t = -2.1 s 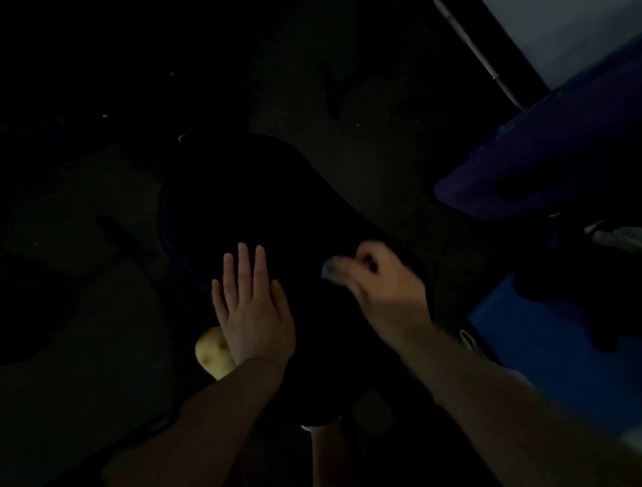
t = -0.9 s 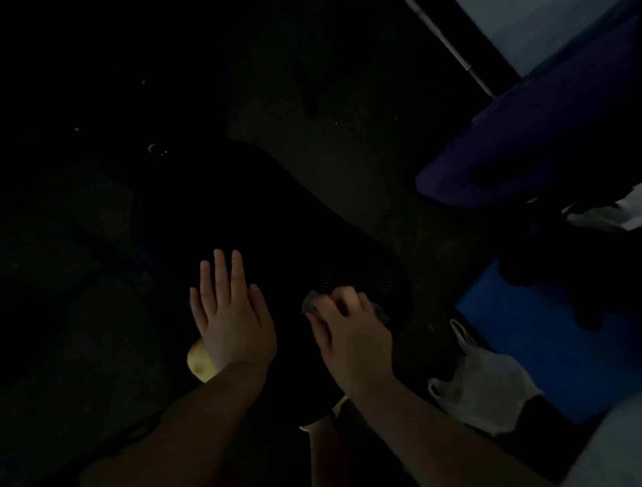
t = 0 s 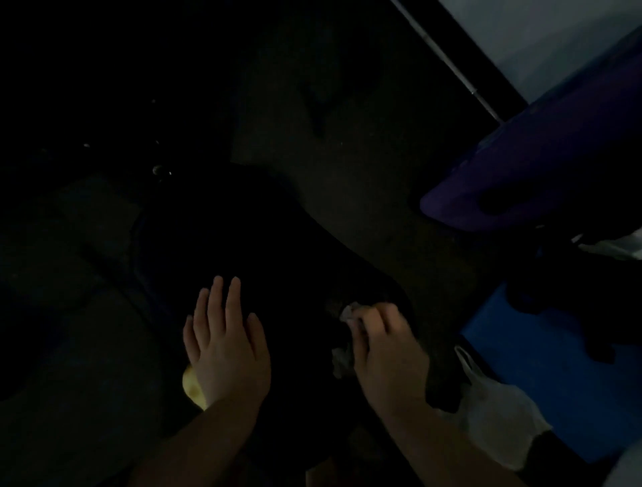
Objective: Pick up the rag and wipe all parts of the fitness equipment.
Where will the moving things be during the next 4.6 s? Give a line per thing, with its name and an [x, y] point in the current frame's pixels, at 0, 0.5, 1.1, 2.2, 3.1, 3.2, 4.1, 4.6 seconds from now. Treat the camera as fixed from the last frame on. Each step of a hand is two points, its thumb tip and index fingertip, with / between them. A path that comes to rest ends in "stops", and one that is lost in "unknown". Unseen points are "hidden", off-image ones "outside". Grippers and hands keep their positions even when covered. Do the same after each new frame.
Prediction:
small grey rag: [349, 331] [310, 241] [275, 200] [207, 250] [160, 269] [137, 256] [222, 322] [230, 346]
left hand: [249, 315]/[232, 280] [207, 265]/[182, 241] [206, 265]/[183, 242] [182, 305]/[160, 279] [198, 348]/[169, 329] [192, 354]/[172, 330] [141, 319]/[132, 286] [148, 347]/[140, 318]
right hand: [352, 321]/[354, 319] [314, 203]/[317, 209] [271, 175]/[270, 172] [187, 271]/[179, 265] [143, 306]/[138, 303] [138, 261]/[132, 262] [211, 362]/[194, 355] [222, 388]/[210, 386]

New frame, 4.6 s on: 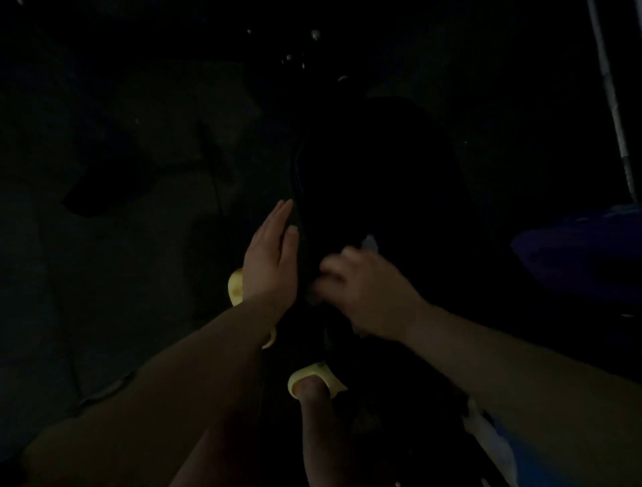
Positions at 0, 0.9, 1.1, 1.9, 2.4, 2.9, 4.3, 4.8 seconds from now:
small grey rag: [351, 263] [367, 287] [397, 212] [415, 181] [322, 109] [298, 123] [478, 224] [512, 294]
left hand: [291, 227]/[287, 199] [325, 187]/[320, 157] [340, 155]/[332, 122] [345, 161]/[335, 127] [342, 193]/[334, 165] [342, 197]/[339, 168] [433, 235]/[432, 202] [443, 265]/[453, 235]
right hand: [330, 294]/[318, 287] [354, 297]/[350, 271] [406, 215]/[407, 201] [417, 190]/[412, 172] [317, 98]/[311, 100] [291, 108]/[289, 112] [484, 206]/[467, 213] [524, 282]/[513, 269]

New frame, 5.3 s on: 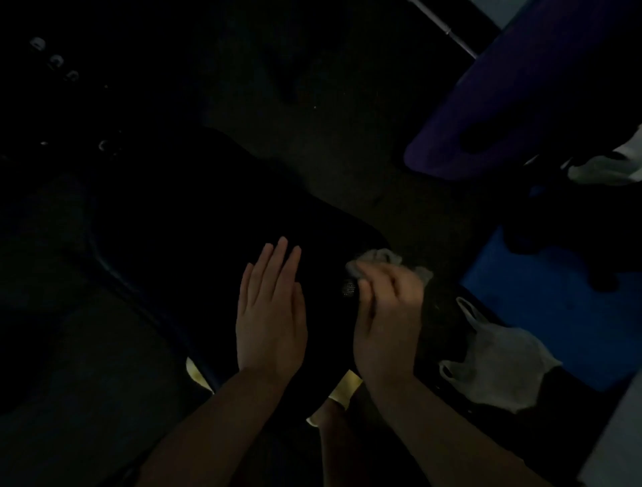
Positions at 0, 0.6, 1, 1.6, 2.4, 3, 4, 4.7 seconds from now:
small grey rag: [379, 264] [281, 266] hidden hidden hidden hidden hidden hidden
left hand: [294, 282]/[291, 247] [164, 298]/[149, 238] unknown
right hand: [368, 277]/[361, 258] [287, 266]/[272, 244] unknown

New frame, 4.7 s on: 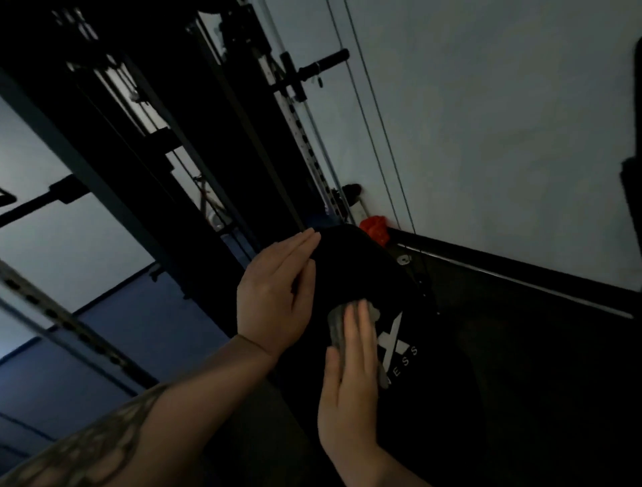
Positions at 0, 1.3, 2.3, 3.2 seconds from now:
small grey rag: [351, 326] [371, 317] [399, 331] [444, 349]
left hand: [310, 259]/[316, 232] [333, 267]/[349, 232] [333, 349]/[359, 314] [343, 338]/[371, 302]
right hand: [330, 346]/[345, 303] [354, 323]/[373, 289] [392, 336]/[409, 312] [440, 351]/[453, 335]

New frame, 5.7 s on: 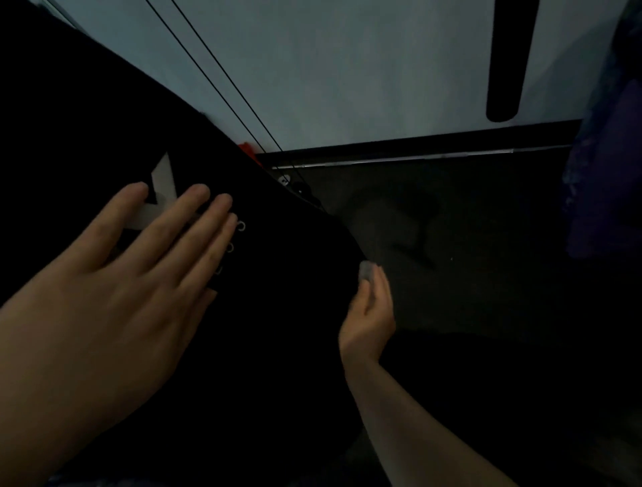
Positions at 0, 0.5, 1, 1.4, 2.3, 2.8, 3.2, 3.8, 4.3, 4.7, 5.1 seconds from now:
small grey rag: hidden [370, 285] [354, 293] [311, 349] [301, 410] [391, 306] [366, 302] [140, 136] [103, 61] [75, 71] [127, 100]
left hand: [214, 270]/[227, 215] [267, 328]/[280, 266] [270, 321]/[283, 259] [275, 333]/[290, 263] [257, 388]/[274, 321] [273, 387]/[287, 323] [268, 394]/[290, 332] outside outside outside outside

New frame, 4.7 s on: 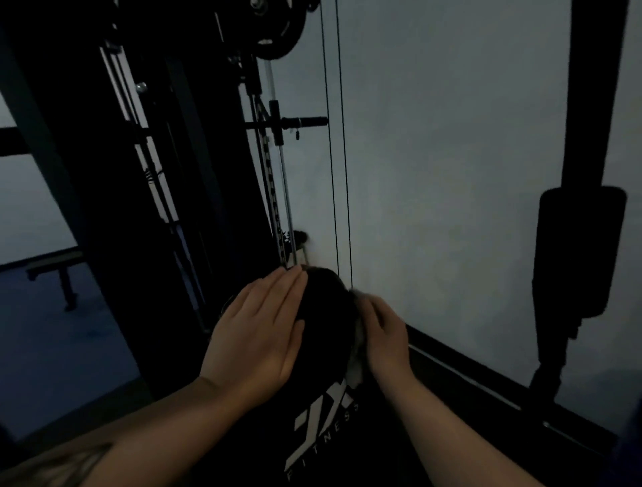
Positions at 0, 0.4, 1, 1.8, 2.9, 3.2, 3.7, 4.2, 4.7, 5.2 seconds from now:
small grey rag: [358, 336] [359, 341] [358, 328] [379, 428] outside [361, 434] [310, 326] [299, 323] [233, 376] [211, 463]
left hand: [301, 317]/[295, 274] [299, 318]/[298, 275] [300, 317]/[301, 273] [361, 409]/[376, 362] [354, 412]/[371, 373] [342, 420]/[366, 378] [272, 316]/[272, 267] [258, 315]/[226, 281] outside outside
right hand: [357, 295]/[345, 287] [363, 305]/[347, 304] [357, 292]/[344, 288] [384, 384]/[374, 380] outside/[393, 481] [367, 423]/[368, 406] [293, 346]/[300, 310] [304, 357]/[294, 316] [199, 437]/[211, 420] [215, 484]/[231, 461]

